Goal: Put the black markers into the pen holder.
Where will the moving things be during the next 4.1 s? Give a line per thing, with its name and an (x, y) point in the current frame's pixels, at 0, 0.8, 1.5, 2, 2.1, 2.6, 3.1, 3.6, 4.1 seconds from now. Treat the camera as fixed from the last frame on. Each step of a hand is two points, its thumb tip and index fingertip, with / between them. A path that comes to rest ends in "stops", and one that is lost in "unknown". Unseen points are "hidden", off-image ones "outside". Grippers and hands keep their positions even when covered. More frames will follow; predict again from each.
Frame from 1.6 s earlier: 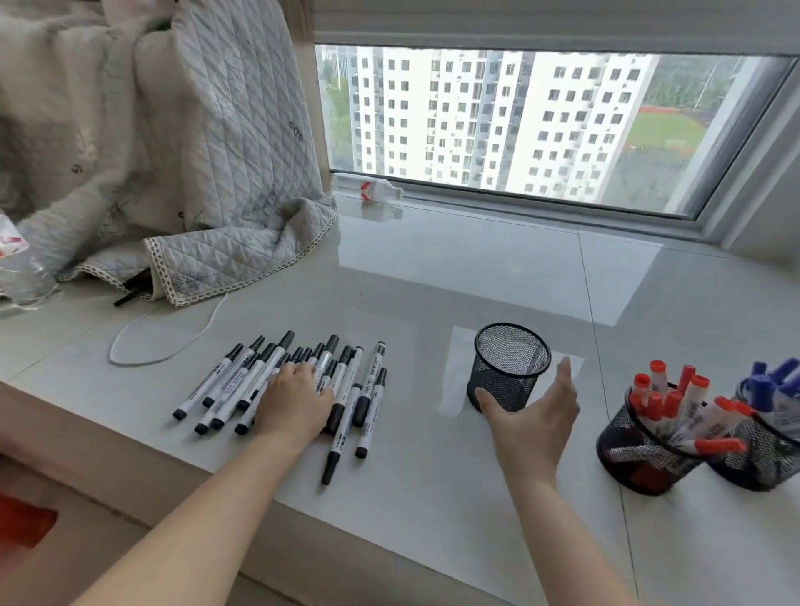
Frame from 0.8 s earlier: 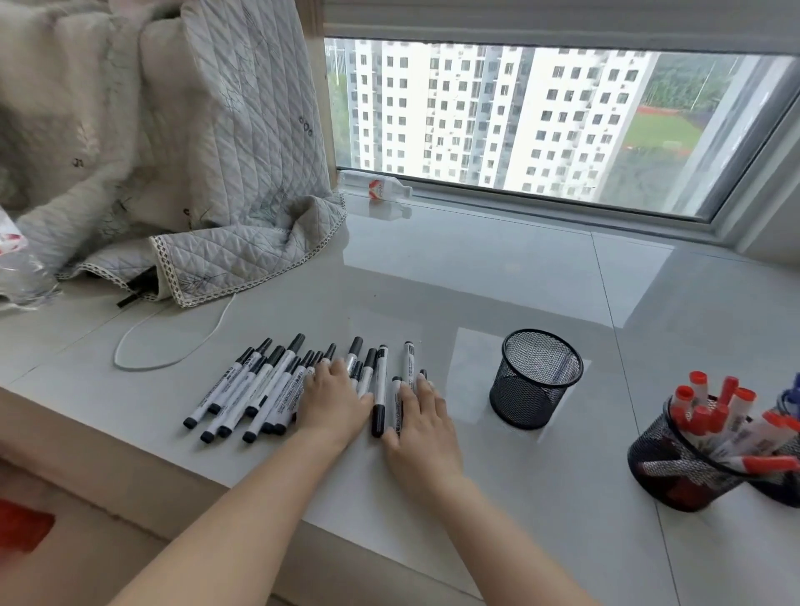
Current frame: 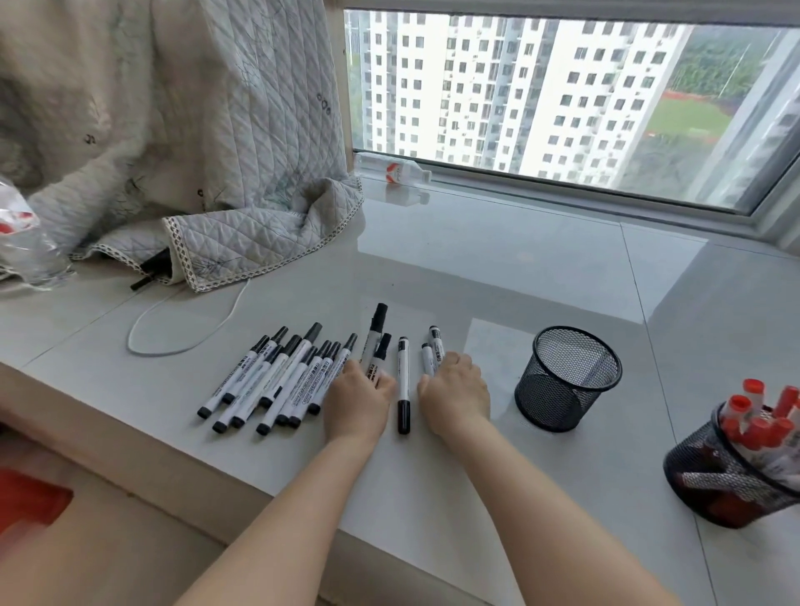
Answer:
bunch of black markers: (372, 354) (380, 344) (557, 284) (553, 314) (551, 324) (537, 348) (541, 386) (552, 415) (552, 415)
bunch of black markers: (434, 365) (511, 333) (639, 307) (634, 322) (639, 333) (632, 364) (607, 422) (605, 425) (602, 427)
left hand: (377, 368)/(358, 373) (397, 357)/(392, 372) (587, 280)/(574, 304) (581, 315)/(571, 331) (581, 329)/(571, 345) (570, 357)/(552, 366) (567, 370)/(554, 359) (563, 369)/(565, 352) (268, 377)/(267, 361)
right hand: (433, 375)/(447, 364) (492, 327)/(488, 323) (626, 311)/(630, 304) (614, 325)/(618, 318) (613, 336)/(623, 328) (598, 349)/(584, 357) (608, 375)/(609, 352) (612, 366)/(609, 344) (401, 387)/(400, 364)

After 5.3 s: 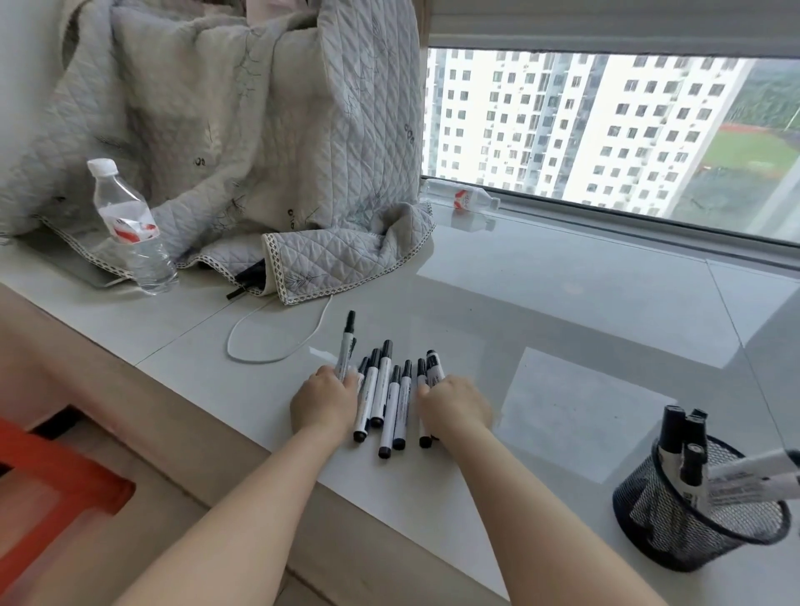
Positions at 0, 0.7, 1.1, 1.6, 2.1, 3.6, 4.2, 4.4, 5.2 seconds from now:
bunch of black markers: (344, 362) (371, 331) (546, 343) (689, 419) (672, 449) hidden hidden hidden hidden
bunch of black markers: (432, 387) (481, 358) outside (772, 438) (768, 467) hidden hidden hidden hidden
bunch of black markers: hidden hidden (377, 397) (377, 397) (377, 397) (367, 384) (367, 372) (364, 375) (428, 396)
bunch of black markers: hidden hidden (414, 413) (414, 413) (414, 413) (416, 410) (410, 392) (422, 387) (528, 405)
left hand: (348, 365)/(328, 379) (379, 343)/(388, 340) (572, 335)/(569, 365) (703, 385)/(709, 442) (690, 431)/(696, 448) (378, 370)/(345, 365) (375, 373)/(352, 366) (373, 377)/(355, 377) (443, 398)/(445, 405)
right hand: (428, 378)/(444, 390) (473, 364)/(477, 376) (771, 317)/(765, 372) (718, 426)/(734, 448) (750, 414)/(751, 428) (414, 399)/(441, 374) (405, 391)/(425, 361) (421, 388)/(433, 378) (509, 400)/(508, 400)

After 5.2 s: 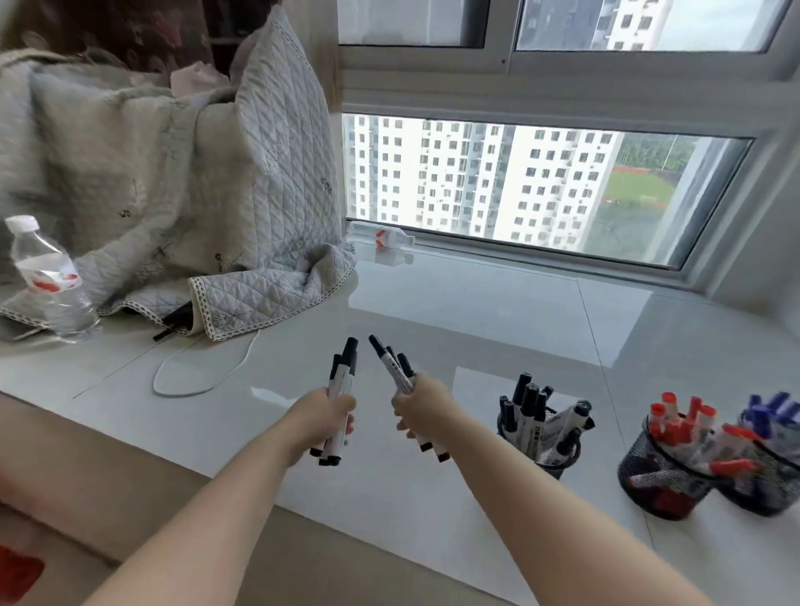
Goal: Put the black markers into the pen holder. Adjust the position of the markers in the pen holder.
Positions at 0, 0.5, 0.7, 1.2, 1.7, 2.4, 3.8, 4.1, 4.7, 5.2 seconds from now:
bunch of black markers: (336, 402) (492, 369) (535, 357) (524, 403) (537, 414) (570, 440) hidden hidden hidden hidden
bunch of black markers: (410, 397) (635, 329) (647, 350) (603, 392) (605, 413) hidden hidden hidden hidden hidden
left hand: (348, 402)/(351, 408) (501, 360)/(481, 375) (530, 345)/(517, 366) (504, 378)/(504, 391) (524, 389)/(500, 387) (560, 424)/(546, 428) (562, 450)/(586, 441) (565, 456)/(581, 454) (554, 447)/(567, 449) (556, 456)/(578, 465)
right hand: (399, 397)/(399, 397) (575, 309)/(599, 329) (597, 324)/(601, 347) (560, 373)/(576, 399) (560, 379)/(575, 382) (588, 467)/(605, 410) (609, 542)/(639, 454) (586, 542)/(610, 464) (645, 483)/(654, 441) (632, 426)/(615, 427)

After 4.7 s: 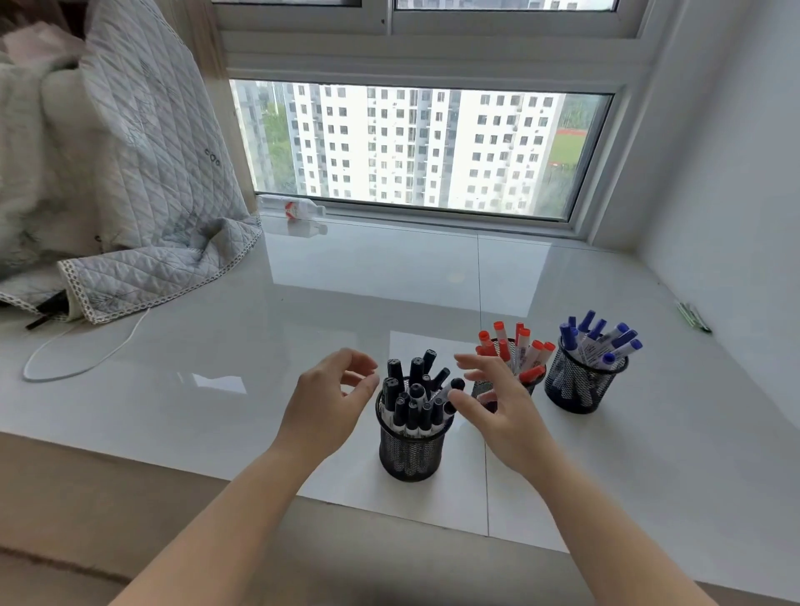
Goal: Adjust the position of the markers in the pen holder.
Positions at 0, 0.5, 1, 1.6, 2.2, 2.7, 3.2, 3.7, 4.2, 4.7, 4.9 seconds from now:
black marker: hidden (440, 421) (440, 421) (443, 418) (489, 361) (494, 345) (514, 314) (473, 349) (474, 359) (453, 376) (450, 379)
left hand: (375, 374)/(379, 372) (379, 381)/(390, 384) (405, 391)/(411, 377) (404, 404)/(410, 383) (404, 427)/(393, 390) (403, 434)/(397, 421) (400, 429)/(403, 421) (431, 454)/(403, 415) (450, 451)/(410, 393) (418, 452)/(377, 363) (394, 332)/(390, 310)
right hand: (444, 391)/(452, 357) (447, 349)/(436, 352) (434, 384)/(426, 387) (441, 411)/(431, 391) (503, 335)/(505, 346) (513, 338)/(516, 338) (478, 341)/(489, 321) (449, 356)/(448, 354) (465, 347)/(462, 354) (447, 361)/(445, 364) (446, 363)/(444, 358)

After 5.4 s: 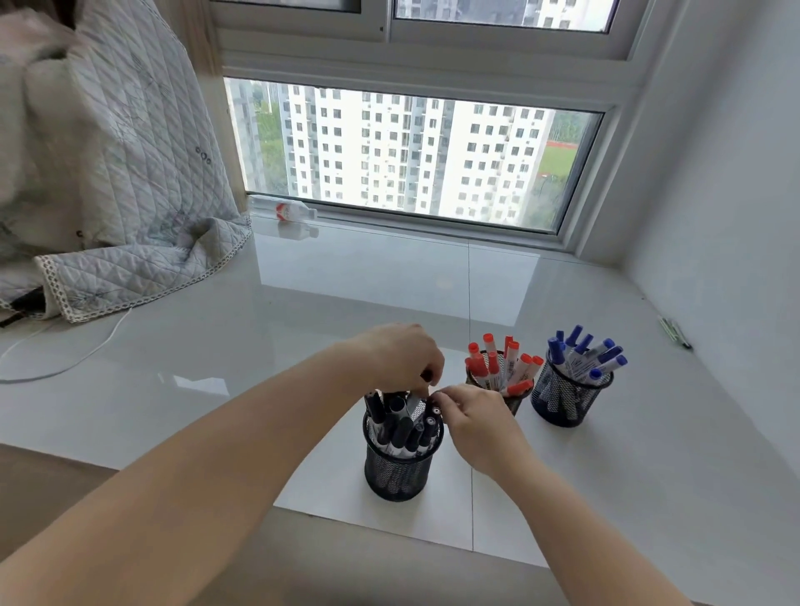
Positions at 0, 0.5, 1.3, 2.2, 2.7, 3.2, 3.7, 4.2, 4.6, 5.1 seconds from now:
black marker: (418, 391) (354, 283) (270, 317) (308, 370) (337, 397) (344, 392) (351, 399) (336, 404) (355, 423) (371, 434)
black marker: (392, 417) (389, 416) (449, 319) (433, 368) (420, 385) (418, 400) hidden hidden hidden hidden
left hand: (433, 383)/(440, 374) (323, 254)/(317, 262) (286, 334)/(304, 339) (333, 382)/(332, 378) (363, 411)/(355, 402) (359, 395)/(358, 392) (362, 384)/(339, 374) (338, 391)/(310, 359) (345, 402)/(341, 378) (363, 421)/(366, 396)
right hand: (436, 389)/(431, 411) (393, 395)/(380, 386) (499, 314)/(493, 324) (418, 381)/(419, 365) (422, 370)/(426, 336) (421, 385)/(420, 365) (389, 462)/(435, 375) (375, 464)/(418, 397) (366, 472)/(412, 402) (366, 473)/(413, 407)

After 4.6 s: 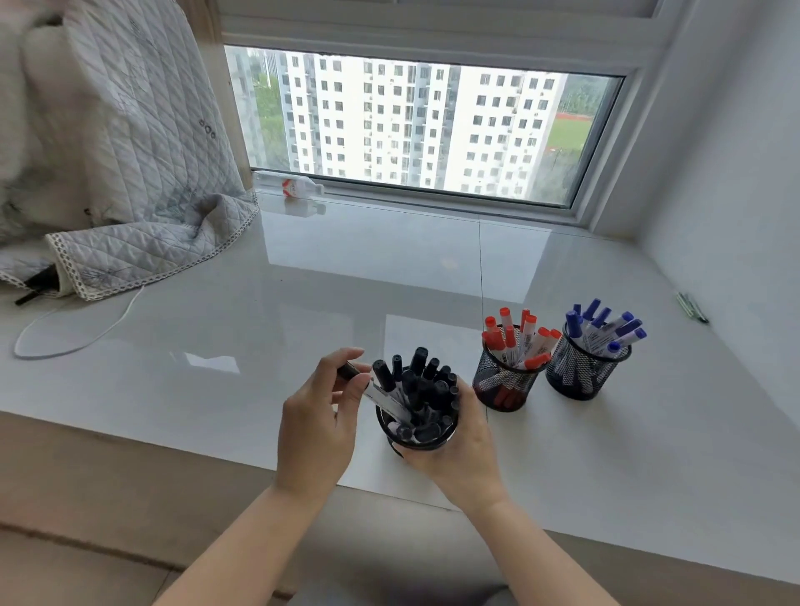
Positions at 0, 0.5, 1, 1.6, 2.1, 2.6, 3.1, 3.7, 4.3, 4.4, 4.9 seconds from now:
mesh pen holder for black markers: (415, 425) (416, 426) (417, 435) (426, 428) (344, 367) (317, 350) (323, 380) stops
mesh pen holder with red markers: (509, 372) (509, 372) (509, 372) (509, 372) (508, 369) (485, 385) (468, 425) (467, 441) stops
black marker: (378, 395) (392, 406) (387, 407) hidden hidden hidden hidden hidden hidden hidden hidden
red marker: hidden hidden hidden hidden hidden hidden (456, 381) (456, 381) (454, 388) (455, 387) (424, 356)
red marker: hidden hidden hidden hidden hidden hidden (501, 388) (501, 388) (495, 396) (494, 395) (544, 347)
left hand: (367, 374)/(362, 351) (385, 393)/(385, 369) (410, 416)/(372, 350) (436, 450)/(404, 404) (357, 387)/(314, 362) (330, 364)/(287, 340) (341, 404)/(330, 386) (426, 418)/(427, 410) (445, 392)/(457, 389) (446, 391)/(457, 389) (411, 327)/(410, 323)
right hand: (387, 443)/(431, 375) (386, 444)/(432, 379) (388, 442)/(431, 381) (493, 416)/(508, 394) (474, 377)/(514, 359) (457, 398)/(495, 379) (437, 442)/(471, 408) (451, 460)/(477, 410) (493, 383)/(491, 380) (491, 381)/(488, 380) (557, 304)/(562, 309)

